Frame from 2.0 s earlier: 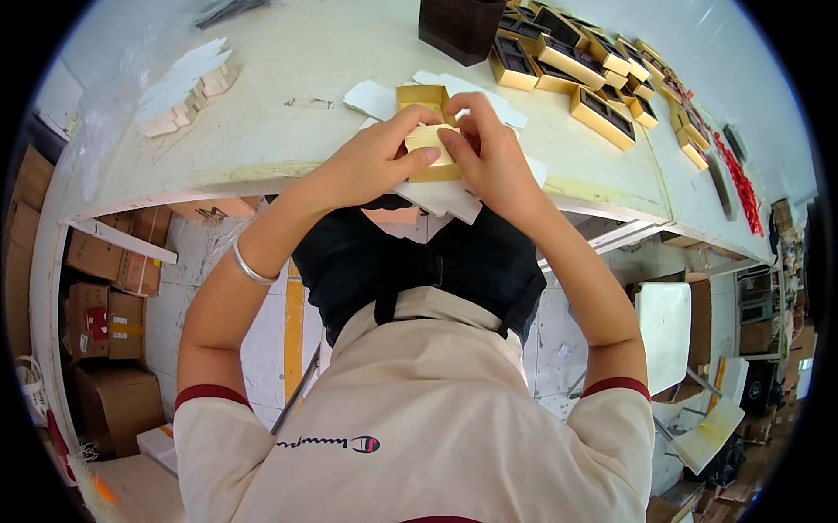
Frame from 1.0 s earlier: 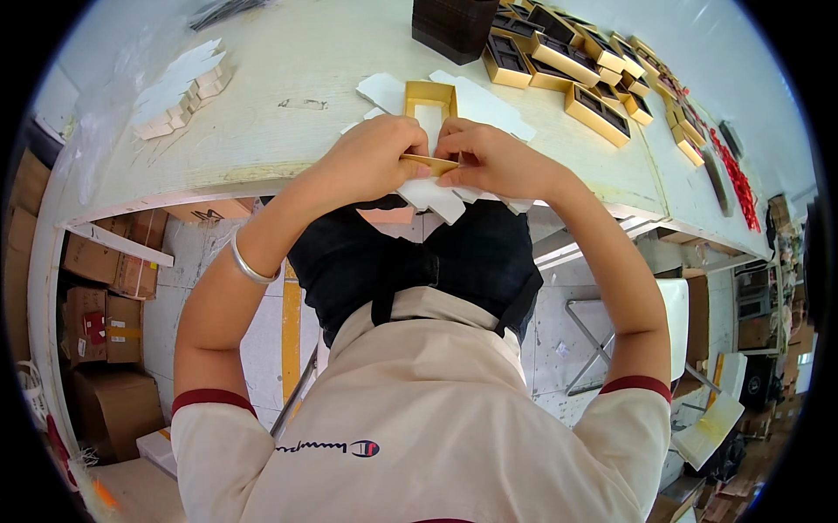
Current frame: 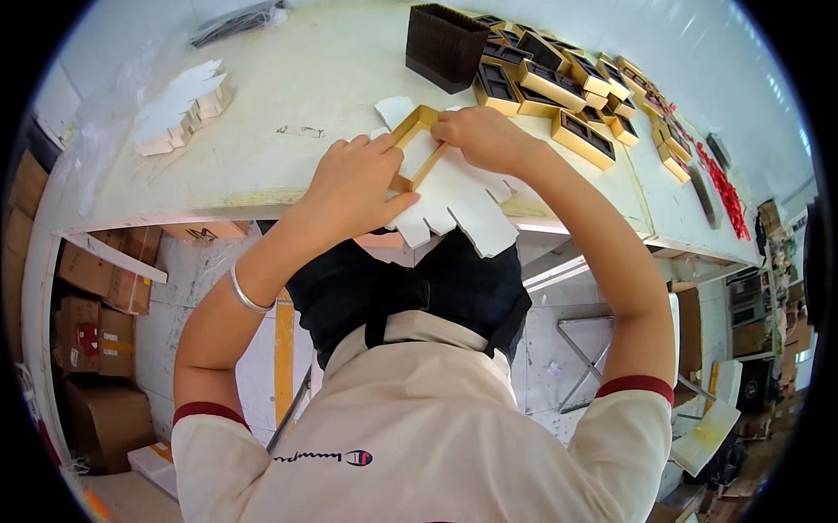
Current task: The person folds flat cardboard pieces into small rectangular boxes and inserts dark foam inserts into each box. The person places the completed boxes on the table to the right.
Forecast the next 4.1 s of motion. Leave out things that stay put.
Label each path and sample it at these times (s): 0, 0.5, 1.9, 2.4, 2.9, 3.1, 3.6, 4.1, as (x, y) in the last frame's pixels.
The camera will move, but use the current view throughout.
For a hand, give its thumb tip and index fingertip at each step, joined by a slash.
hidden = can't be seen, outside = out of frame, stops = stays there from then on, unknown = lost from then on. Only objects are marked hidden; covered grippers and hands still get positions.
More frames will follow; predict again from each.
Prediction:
gold cardboard box: (416, 148) (422, 151) (439, 187) (436, 191) (439, 191) (441, 190) (439, 189) (429, 181)
left hand: (406, 199)/(387, 174) (397, 183)/(395, 121) (398, 200)/(416, 141) (397, 203)/(421, 139) (439, 204)/(429, 133) (448, 204)/(429, 135) (434, 181)/(441, 141) (409, 184)/(413, 132)
right hand: (459, 141)/(446, 143) (462, 31)/(470, 22) (471, 139)/(474, 124) (487, 200)/(474, 166) (484, 188)/(465, 166) (478, 186)/(458, 168) (457, 240)/(467, 175) (453, 237)/(447, 200)

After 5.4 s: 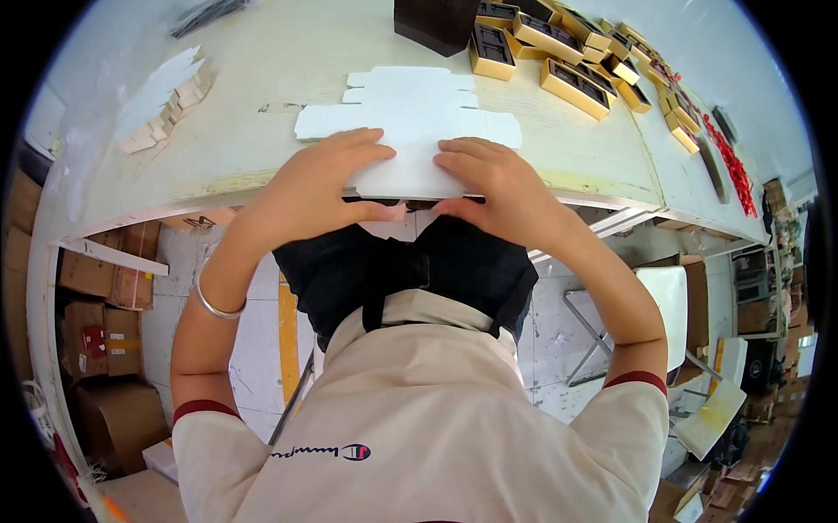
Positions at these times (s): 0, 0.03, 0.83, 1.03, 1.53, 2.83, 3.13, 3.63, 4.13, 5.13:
gold cardboard box: (411, 137) (411, 137) (411, 131) (411, 131) (413, 113) (404, 60) (414, 128) (422, 132) (422, 131) (426, 123)
left hand: (376, 212)/(389, 147) (379, 213)/(388, 152) (390, 141)/(382, 138) (394, 158)/(389, 147) (388, 136)/(396, 128) (398, 83)/(399, 81) (387, 113)/(391, 91) (417, 171)/(414, 146) (398, 182)/(399, 159) (400, 141)/(391, 140)
right hand: (453, 201)/(444, 158) (453, 203)/(443, 160) (448, 148)/(444, 137) (453, 171)/(442, 154) (438, 147)/(433, 138) (402, 168)/(403, 127) (485, 195)/(465, 153) (433, 176)/(442, 157) (453, 180)/(448, 153) (490, 152)/(491, 136)

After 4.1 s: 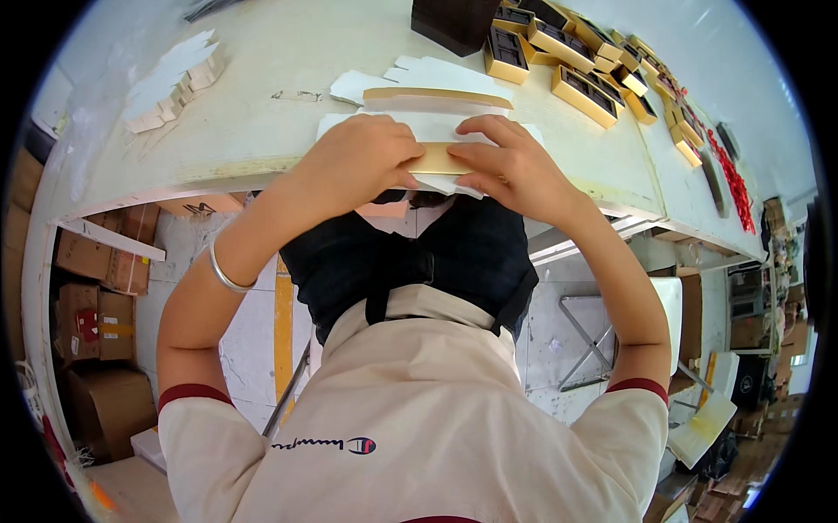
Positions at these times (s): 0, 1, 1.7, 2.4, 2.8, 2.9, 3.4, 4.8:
left hand: (408, 177)/(411, 154) (412, 137)/(403, 136) (397, 132)/(419, 84) (408, 206)/(412, 177) (434, 190)/(419, 176) (435, 188)/(412, 175) (439, 167)/(423, 167) (410, 169)/(406, 155)
right hand: (463, 178)/(460, 151) (500, 154)/(502, 137) (495, 142)/(479, 130) (440, 195)/(451, 184) (439, 190)/(444, 171) (447, 195)/(442, 165) (447, 195)/(451, 158) (449, 178)/(445, 162)

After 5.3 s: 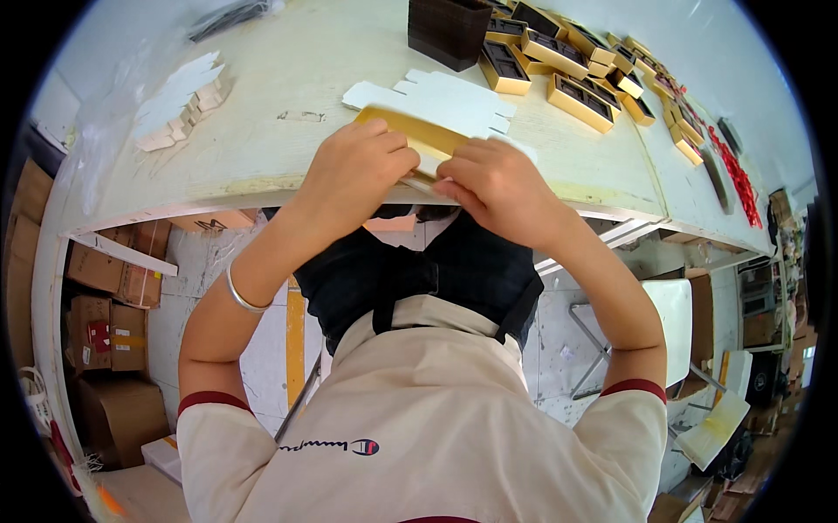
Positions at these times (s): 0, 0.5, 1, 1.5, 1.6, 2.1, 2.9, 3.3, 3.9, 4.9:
gold cardboard box: (422, 146) (418, 148) (415, 136) (418, 140) (417, 141) (419, 138) (413, 132) (423, 131) (416, 142) (439, 130)
left hand: (393, 177)/(399, 161) (393, 202)/(396, 179) (425, 187)/(415, 175) (424, 168)/(417, 168) (421, 159)/(418, 153) (424, 158)/(417, 120) (418, 174)/(406, 167) (415, 175)/(405, 146) (396, 171)/(390, 114) (428, 162)/(412, 100)
right hand: (457, 187)/(451, 172) (459, 185)/(452, 172) (442, 190)/(436, 160) (448, 188)/(454, 176) (445, 170)/(456, 159) (444, 165)/(451, 124) (428, 179)/(430, 169) (438, 169)/(433, 154) (456, 146)/(469, 135) outside

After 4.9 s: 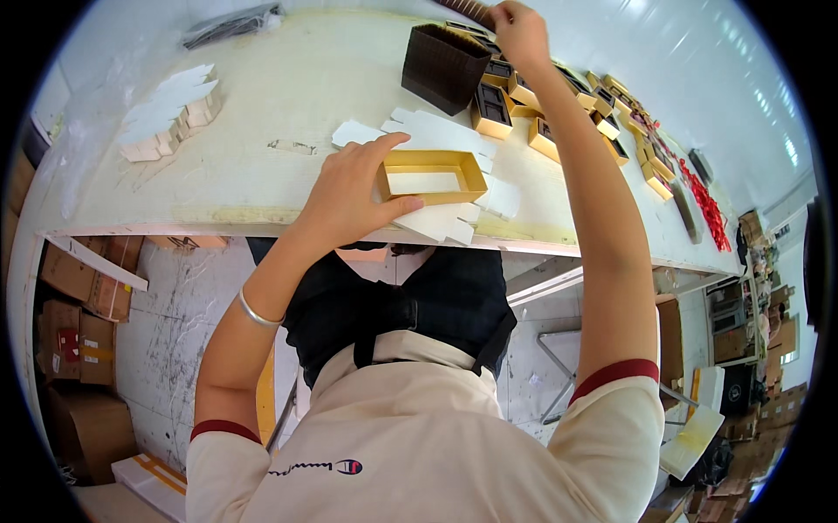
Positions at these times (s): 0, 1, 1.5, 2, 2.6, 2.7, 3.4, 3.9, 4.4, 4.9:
gold cardboard box: (432, 178) (434, 198) (436, 202) (440, 200) (438, 194) (443, 193) (559, 163) stops
dark box insert: (465, 9) (440, 177) (435, 183) (441, 184) (442, 181) (446, 181) (562, 155) stops
gold and white cardboard box blank: hidden hidden hidden hidden (423, 144) (423, 144) (415, 202) (423, 218) (417, 194) (415, 180)
left hand: (415, 204)/(403, 142) (398, 200)/(409, 146) (435, 216)/(425, 155) (412, 204)/(423, 160) (403, 198)/(424, 149) (413, 201)/(427, 145) (401, 257)/(397, 196) (403, 262)/(388, 228) (402, 221)/(399, 209) (400, 196)/(389, 197)
right hand: (482, 13)/(491, 20) (478, 157)/(468, 144) (467, 206)/(455, 183) (456, 211)/(454, 184) (444, 223)/(449, 191) (445, 222)/(447, 189) (506, 211)/(512, 169) (468, 255)/(464, 227) (448, 225)/(446, 212) (439, 203)/(438, 195)

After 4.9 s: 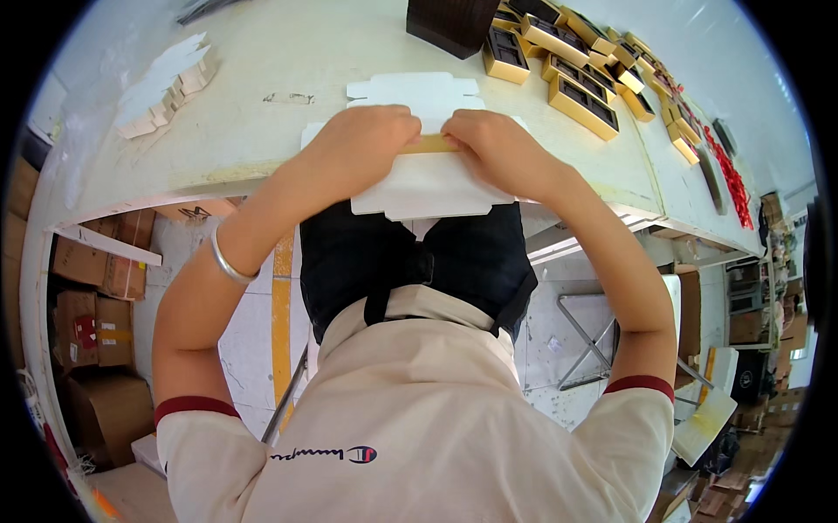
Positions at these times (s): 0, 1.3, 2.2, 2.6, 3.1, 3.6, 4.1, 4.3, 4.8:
gold and white cardboard box blank: (426, 124) (426, 145) (436, 121) (411, 128) (430, 143) (428, 130) stops
left hand: (408, 141)/(397, 143) (434, 108)/(424, 87) (399, 148)/(402, 144) (383, 108)/(374, 104) (393, 148)/(437, 114) (416, 187)/(424, 161) (432, 176)/(427, 167) (435, 175)/(428, 166) (427, 137)/(405, 165)
right hand: (452, 149)/(451, 141) (466, 179)/(472, 172) (460, 145)/(459, 139) (447, 153)/(449, 144) (475, 155)/(450, 138) (434, 184)/(442, 157) (455, 179)/(432, 139) (471, 225)/(462, 180) (449, 149)/(459, 133)

